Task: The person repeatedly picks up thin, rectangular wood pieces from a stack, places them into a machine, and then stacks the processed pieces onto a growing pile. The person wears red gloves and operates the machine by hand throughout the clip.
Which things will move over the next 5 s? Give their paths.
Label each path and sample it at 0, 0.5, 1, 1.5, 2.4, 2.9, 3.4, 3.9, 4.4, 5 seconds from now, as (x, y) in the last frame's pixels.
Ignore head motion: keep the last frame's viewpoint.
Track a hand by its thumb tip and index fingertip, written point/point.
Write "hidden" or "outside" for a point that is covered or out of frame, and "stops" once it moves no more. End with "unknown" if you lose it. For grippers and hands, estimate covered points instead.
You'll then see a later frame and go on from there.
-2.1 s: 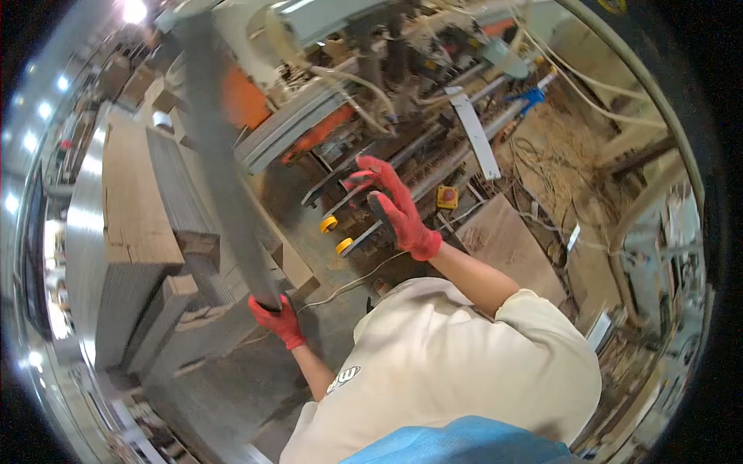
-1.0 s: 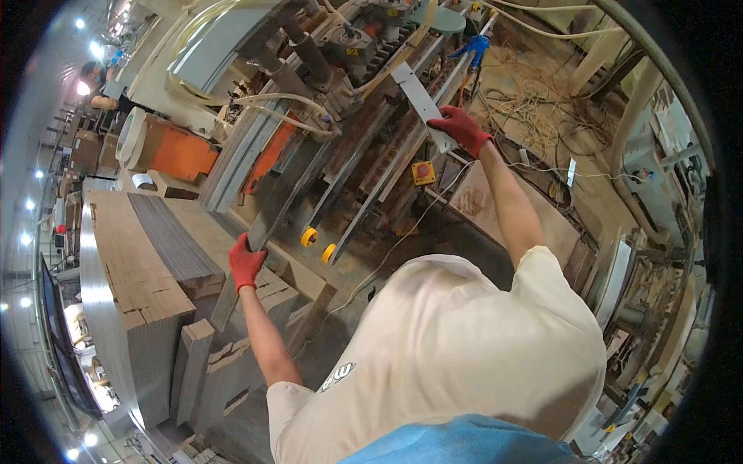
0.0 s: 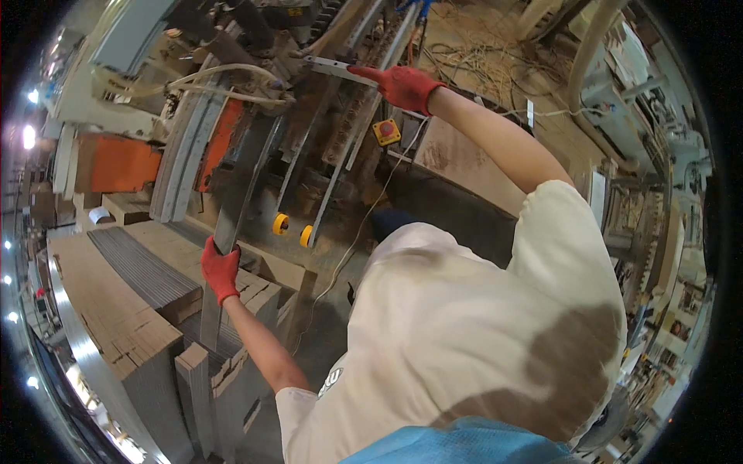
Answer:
long grey wood strip: (238, 191) (236, 192) (235, 188) (235, 190) (236, 190) (236, 188) (241, 203) (331, 238) (406, 337) (466, 373)
short white board: (358, 74) (354, 75) (351, 76) (354, 80) (352, 80) (353, 77) (374, 67) (384, 61) stops
left hand: (235, 245)/(220, 237) (233, 244)/(219, 240) (232, 241)/(217, 238) (230, 246)/(212, 242) (232, 247)/(214, 241) (233, 245)/(210, 235) (241, 252)/(222, 243) (334, 318)/(311, 320) (431, 403)/(438, 413) (525, 338)/(526, 353)
right hand: (386, 88)/(356, 68) (383, 88)/(348, 67) (385, 88)/(348, 69) (383, 94)/(349, 74) (380, 95)/(346, 73) (382, 95)/(347, 73) (379, 76)/(373, 55) (371, 143)/(368, 116) (327, 162)/(327, 183) (409, 373)/(398, 374)

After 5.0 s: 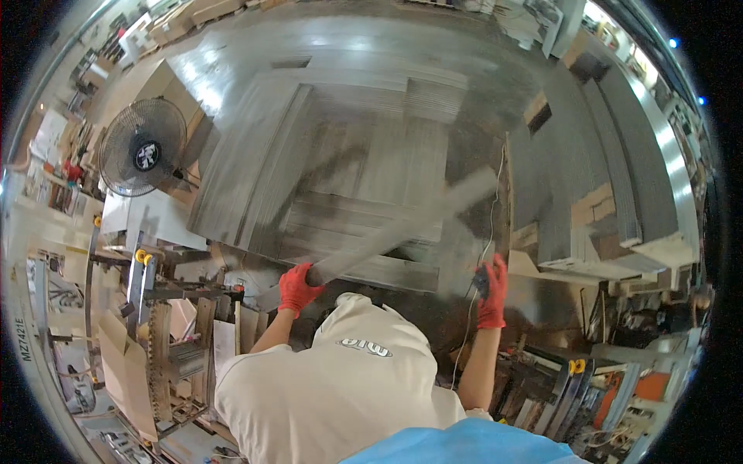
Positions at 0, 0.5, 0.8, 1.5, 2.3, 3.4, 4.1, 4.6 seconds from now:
long grey wood strip: (389, 235) (278, 160) (277, 159) (285, 168) hidden hidden hidden hidden
long grey wood strip: hidden hidden hidden hidden hidden (642, 190) (642, 190) (632, 174)
left hand: (322, 285)/(311, 263) (270, 211)/(252, 203) (267, 203)/(248, 193) (264, 234)/(235, 231) (414, 296)/(416, 279) (631, 258)/(633, 248) (672, 348)/(674, 351) (627, 227)/(629, 218)
right hand: (490, 265)/(494, 256) (446, 287)/(449, 280) (451, 289)/(453, 282) (448, 306)/(449, 299) (577, 377)/(582, 366) (559, 364)/(558, 373) (570, 369)/(569, 373) (568, 370)/(568, 377)

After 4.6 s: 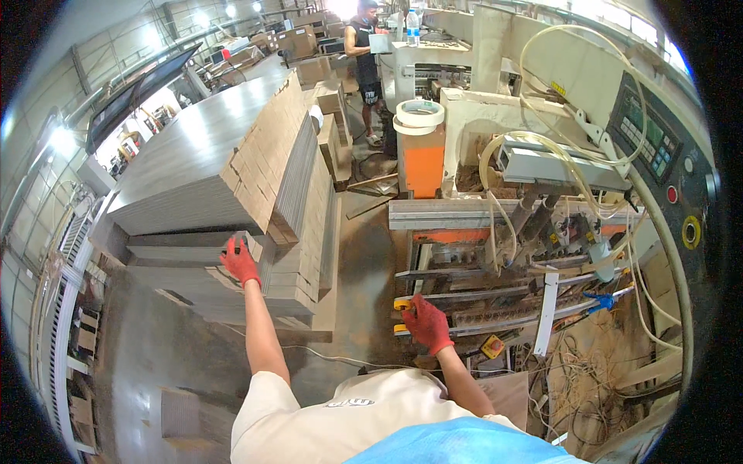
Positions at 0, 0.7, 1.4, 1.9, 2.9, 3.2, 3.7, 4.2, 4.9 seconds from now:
long grey wood strip: (186, 240) (271, 284) (436, 295) (417, 272) (395, 260) (395, 259) (398, 255) (399, 254) (388, 255)
short white board: (547, 314) (547, 314) (547, 314) (547, 314) (528, 305) (529, 303) stops
left hand: (241, 240)/(232, 237) (275, 282)/(276, 270) (317, 334)/(306, 315) (355, 285)/(351, 264) (360, 277)/(350, 259) (364, 272)/(351, 257) (361, 268)/(351, 254) (361, 268)/(354, 253) (355, 268)/(348, 251)
right hand: (406, 312)/(416, 304) (409, 308)/(413, 303) (447, 317)/(472, 296) (479, 276)/(486, 271) (526, 316)/(534, 293) (528, 317)/(533, 291) (524, 317)/(529, 287) (523, 312)/(530, 294) (524, 301)/(511, 320)

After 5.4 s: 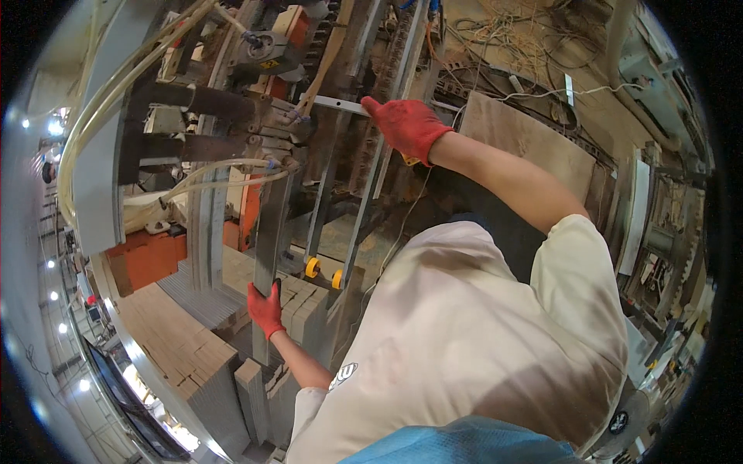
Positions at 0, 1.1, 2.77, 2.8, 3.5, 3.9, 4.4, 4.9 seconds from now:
long grey wood strip: (268, 235) (271, 232) (512, 381) (519, 382) (533, 374) (532, 356) stops
short white board: (358, 109) (386, 90) hidden hidden hidden hidden hidden hidden
left hand: (275, 282)/(253, 283) (280, 282)/(256, 278) (542, 347)/(550, 355) (543, 347)/(552, 354) (543, 349)/(554, 353) (552, 319)/(574, 308) (552, 327)/(570, 314) (552, 330)/(572, 313)
right hand: (366, 109)/(386, 126) (395, 101)/(395, 82) (352, 295)/(327, 296) (349, 287)/(322, 291) (338, 234)/(321, 224) (335, 232)/(336, 216) (345, 222)/(347, 207) (337, 247)/(339, 236)

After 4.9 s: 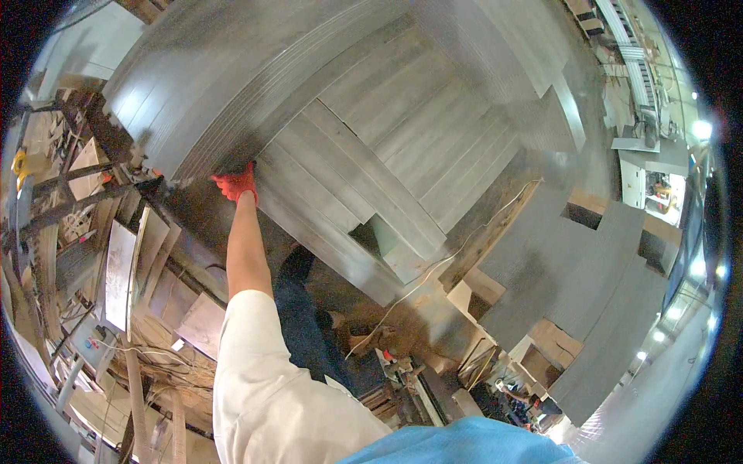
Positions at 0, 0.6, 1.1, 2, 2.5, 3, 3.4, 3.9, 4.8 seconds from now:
long grey wood strip: hidden hidden (600, 358) (600, 352) (537, 420) (580, 410) (488, 456) outside (453, 459)
left hand: (253, 161)/(212, 175) (385, 319)/(386, 295) (459, 364)/(462, 351) (570, 364)/(570, 358) (530, 410)/(535, 404) (522, 405)/(533, 400) (501, 421)/(514, 420) (494, 427)/(501, 430) (485, 418)/(493, 419)
right hand: (439, 420)/(433, 417) (428, 435)/(430, 430) (432, 447)/(424, 446) (428, 448)/(422, 448) (430, 445)/(424, 447) outside outside outside/(396, 460) (420, 458)/(409, 456)

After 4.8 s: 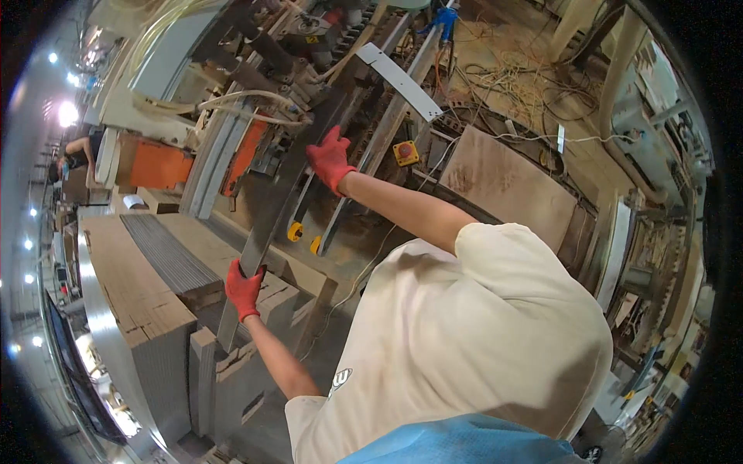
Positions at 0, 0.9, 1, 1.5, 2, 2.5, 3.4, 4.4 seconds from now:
long grey wood strip: (276, 203) (261, 197) (259, 197) (257, 200) (260, 198) stops
short white board: (399, 81) (408, 78) (404, 85) (380, 97) (374, 95) stops
left hand: (262, 266)/(245, 262) (255, 237)/(239, 242) (255, 238)/(239, 243) (255, 238)/(238, 242) (252, 239)/(238, 241) (252, 239)/(237, 239) (254, 242)/(238, 242) (253, 247)/(232, 235)
right hand: (310, 146)/(324, 132) (407, 84)/(421, 71) (407, 92)/(411, 86) (395, 106)/(373, 85) (394, 107)/(368, 87) (392, 106)/(364, 86) (393, 112)/(362, 92) (394, 113)/(365, 92)

